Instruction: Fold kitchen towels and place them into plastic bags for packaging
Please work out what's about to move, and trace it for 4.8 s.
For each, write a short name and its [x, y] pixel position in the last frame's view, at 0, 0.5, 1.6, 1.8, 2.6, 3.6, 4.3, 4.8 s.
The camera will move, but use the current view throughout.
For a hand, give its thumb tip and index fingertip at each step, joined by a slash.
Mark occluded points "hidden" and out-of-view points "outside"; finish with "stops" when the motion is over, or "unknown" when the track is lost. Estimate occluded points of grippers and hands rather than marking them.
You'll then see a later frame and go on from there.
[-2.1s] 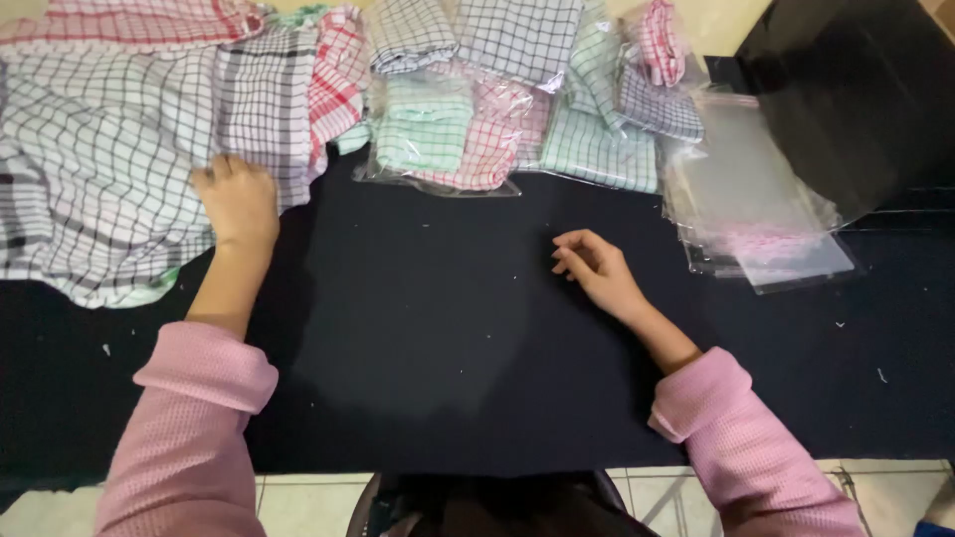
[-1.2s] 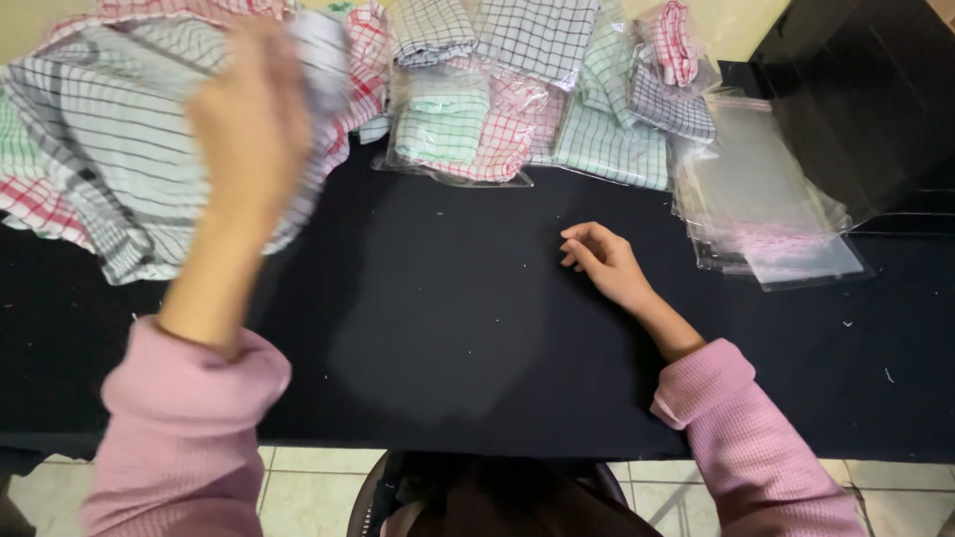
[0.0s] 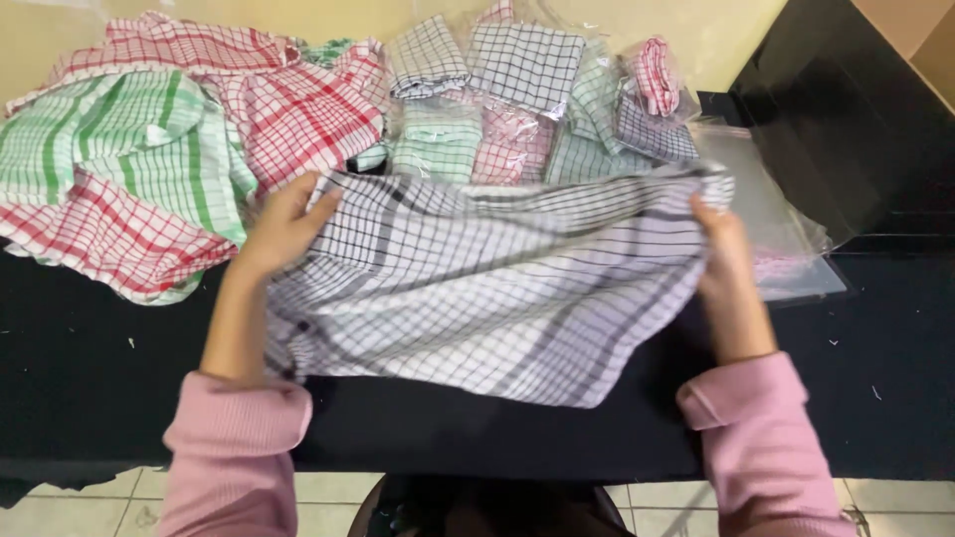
white towel with black checks: [492, 283] [495, 218] [509, 267] [513, 270] [513, 301] [509, 275] [504, 274] [504, 284]
left hand: [334, 195]/[337, 199] [348, 145]/[328, 122] [358, 335]/[324, 302] [316, 322]/[321, 308] [364, 429]/[377, 411] [354, 300]/[331, 271] [338, 285]/[312, 262] [325, 344]/[318, 322]
right hand: [685, 193]/[680, 192] [705, 145]/[700, 137] [676, 378]/[660, 350] [738, 326]/[719, 304] [757, 404]/[749, 373] [672, 295]/[675, 253] [662, 262]/[674, 234] [703, 351]/[703, 321]

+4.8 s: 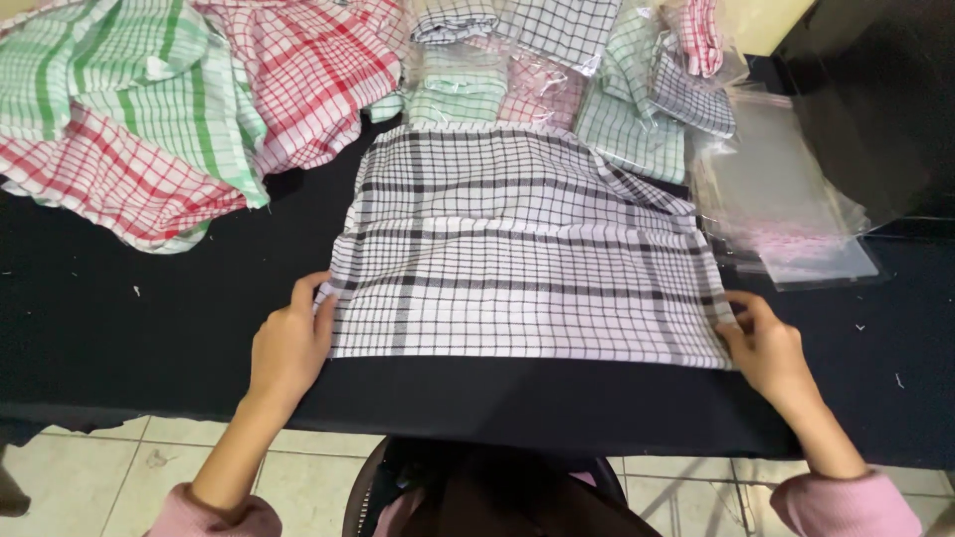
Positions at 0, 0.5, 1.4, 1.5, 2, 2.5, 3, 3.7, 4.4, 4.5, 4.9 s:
white towel with black checks: [522, 249] [526, 261] [530, 262] [530, 262] [530, 262] [530, 263] [523, 262] [525, 305] stops
left hand: [332, 303]/[325, 279] [324, 313]/[323, 293] [469, 320]/[464, 269] [428, 306]/[412, 257] [406, 250]/[385, 240] [411, 161]/[380, 135] [378, 155]/[371, 142] [347, 340]/[335, 329] [324, 364]/[325, 352] [338, 332]/[337, 318] [514, 304]/[522, 262]
right hand: [723, 329]/[725, 299] [738, 360]/[735, 333] [609, 308]/[604, 267] [650, 299]/[650, 264] [686, 279]/[687, 259] [637, 197]/[637, 191] [669, 183]/[674, 173] [743, 356]/[711, 341] [731, 411]/[712, 373] [727, 391]/[714, 339] [538, 301]/[534, 260]

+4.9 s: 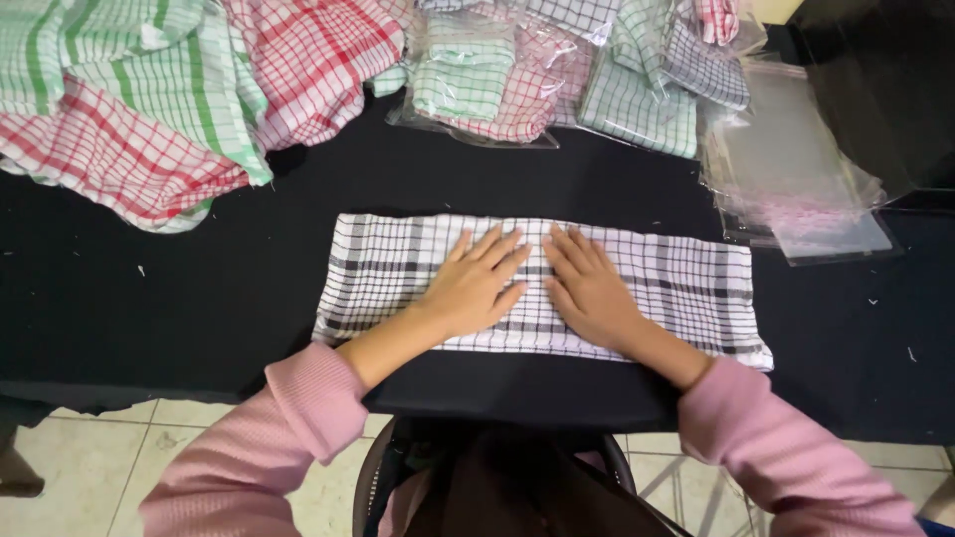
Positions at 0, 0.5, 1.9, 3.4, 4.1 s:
white towel with black checks: [540, 289] [540, 289] [536, 279] [608, 277] [605, 277]
left hand: [524, 287]/[531, 245] [373, 241]/[353, 205] [351, 280]/[358, 242] [611, 306]/[598, 227] [536, 289]/[533, 225]
right hand: [547, 285]/[542, 243] [697, 262]/[707, 232] [725, 280]/[714, 274] [595, 208]/[574, 227] [592, 252]/[603, 230]

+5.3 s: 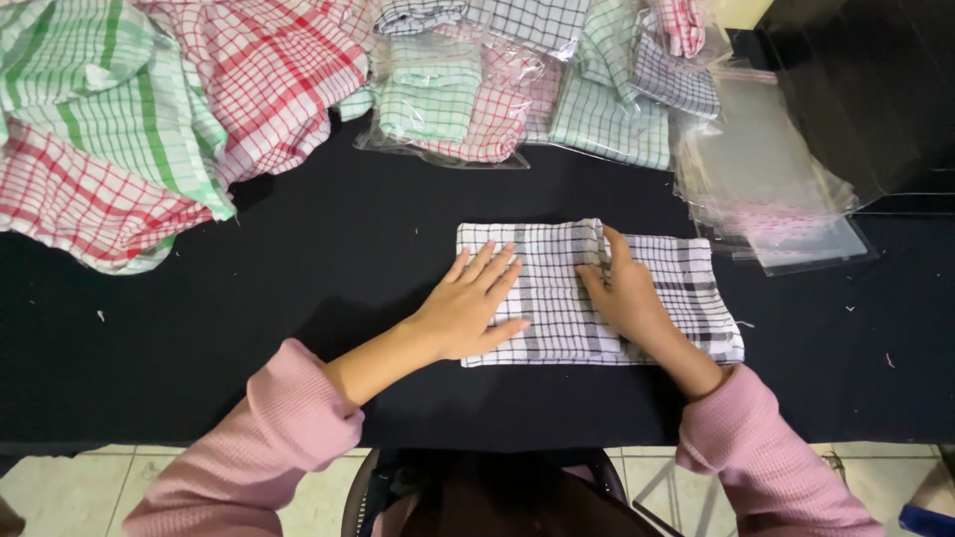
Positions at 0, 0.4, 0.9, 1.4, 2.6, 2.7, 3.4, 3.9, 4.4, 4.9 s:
white towel with black checks: [585, 294] [592, 297] [589, 297] [593, 294] [627, 286] [628, 287] [636, 296] [632, 294] [578, 290] [497, 298]
left hand: [524, 327]/[518, 266] [521, 347]/[516, 270] [500, 316]/[477, 263] [495, 313]/[477, 240] [605, 285]/[610, 239] [606, 288]/[608, 241] [605, 306]/[600, 255] [596, 314]/[569, 242] [540, 296]/[517, 235] [469, 310]/[430, 236]
right hand: [579, 272]/[602, 232] [513, 291]/[519, 246] [598, 237]/[601, 204] [588, 221]/[575, 205] [654, 217]/[596, 215] [655, 205]/[594, 220] [600, 249]/[593, 211] [586, 254]/[596, 221] [620, 227]/[612, 194] [492, 236]/[469, 222]

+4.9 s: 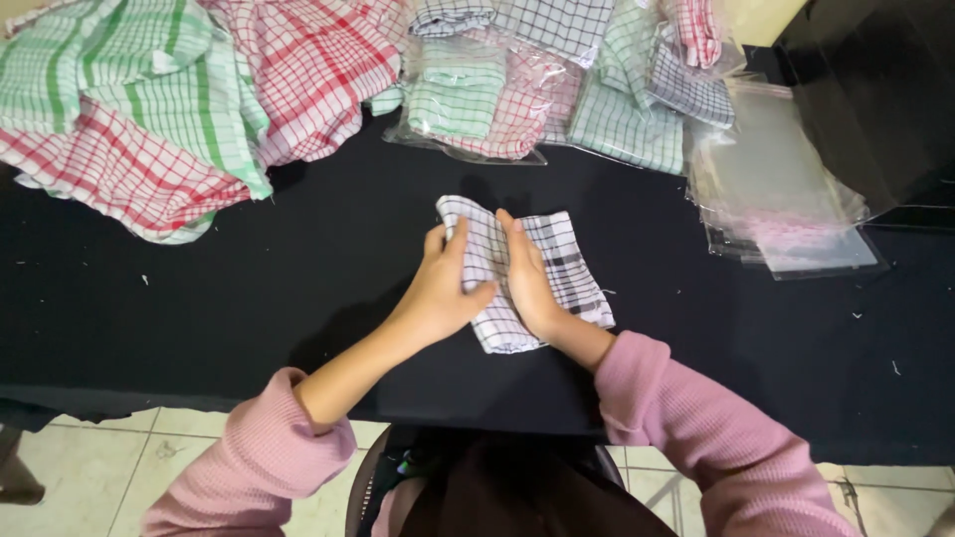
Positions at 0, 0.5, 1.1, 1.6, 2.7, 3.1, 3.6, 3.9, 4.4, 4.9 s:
white towel with black checks: [522, 277] [540, 263] [550, 264] [546, 263] [534, 246] stops
clear plastic bag: [766, 164] [766, 164] [766, 164] [766, 164] [767, 164] [764, 165] [539, 196] [526, 198] [528, 198] [523, 185]
left hand: [495, 289]/[461, 220] [529, 272]/[517, 219] [551, 270]/[531, 228] [555, 280]/[523, 233] [548, 303]/[562, 256] [549, 301]/[559, 255] [565, 270]/[574, 241] [540, 238]/[542, 235] [524, 223]/[523, 221] [517, 213]/[513, 222]
right hand: [520, 221]/[497, 210] [544, 210]/[498, 203] [578, 203]/[565, 189] [547, 251]/[528, 215] [751, 223]/[750, 221] [779, 196]/[771, 202] [641, 191]/[623, 209] [697, 196]/[606, 172] [626, 202]/[621, 177] [573, 254]/[587, 195]

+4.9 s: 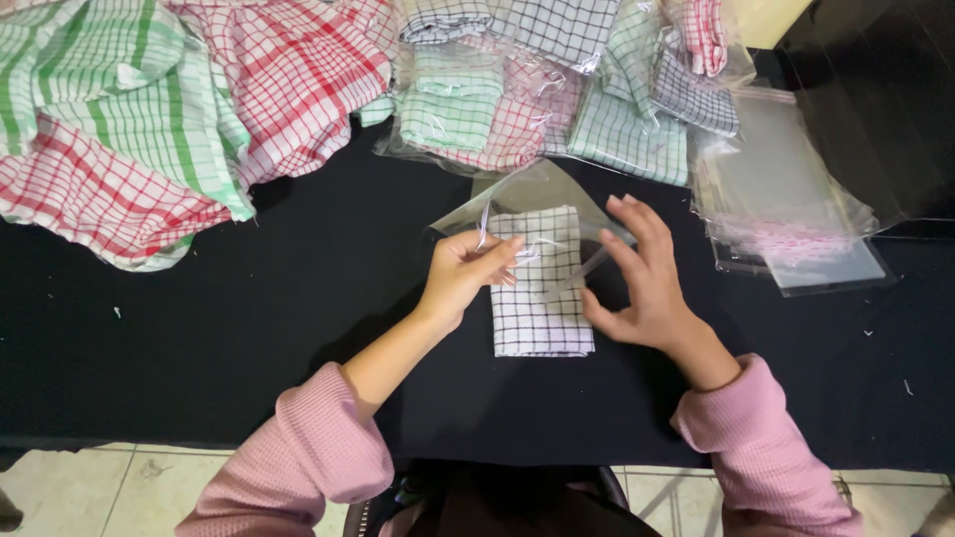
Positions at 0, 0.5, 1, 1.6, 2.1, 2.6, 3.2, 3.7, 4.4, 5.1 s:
white towel with black checks: [540, 283] [540, 283] [540, 283] [540, 283] [540, 283] [540, 283] [540, 283] [545, 281] [617, 242] [642, 254]
clear plastic bag: [530, 221] [568, 226] [567, 207] [543, 210] [545, 210] [549, 216] [513, 211] [539, 212] [501, 217] [513, 208]
left hand: [519, 242]/[515, 249] [560, 367]/[607, 374] unknown
right hand: [581, 287]/[598, 230] [633, 218]/[631, 212] [597, 236]/[598, 231] [576, 248]/[591, 236] [581, 252]/[586, 234] [602, 238]/[606, 212] [557, 272]/[582, 224] [556, 268]/[585, 217] [637, 207]/[627, 203] [660, 218]/[648, 207]

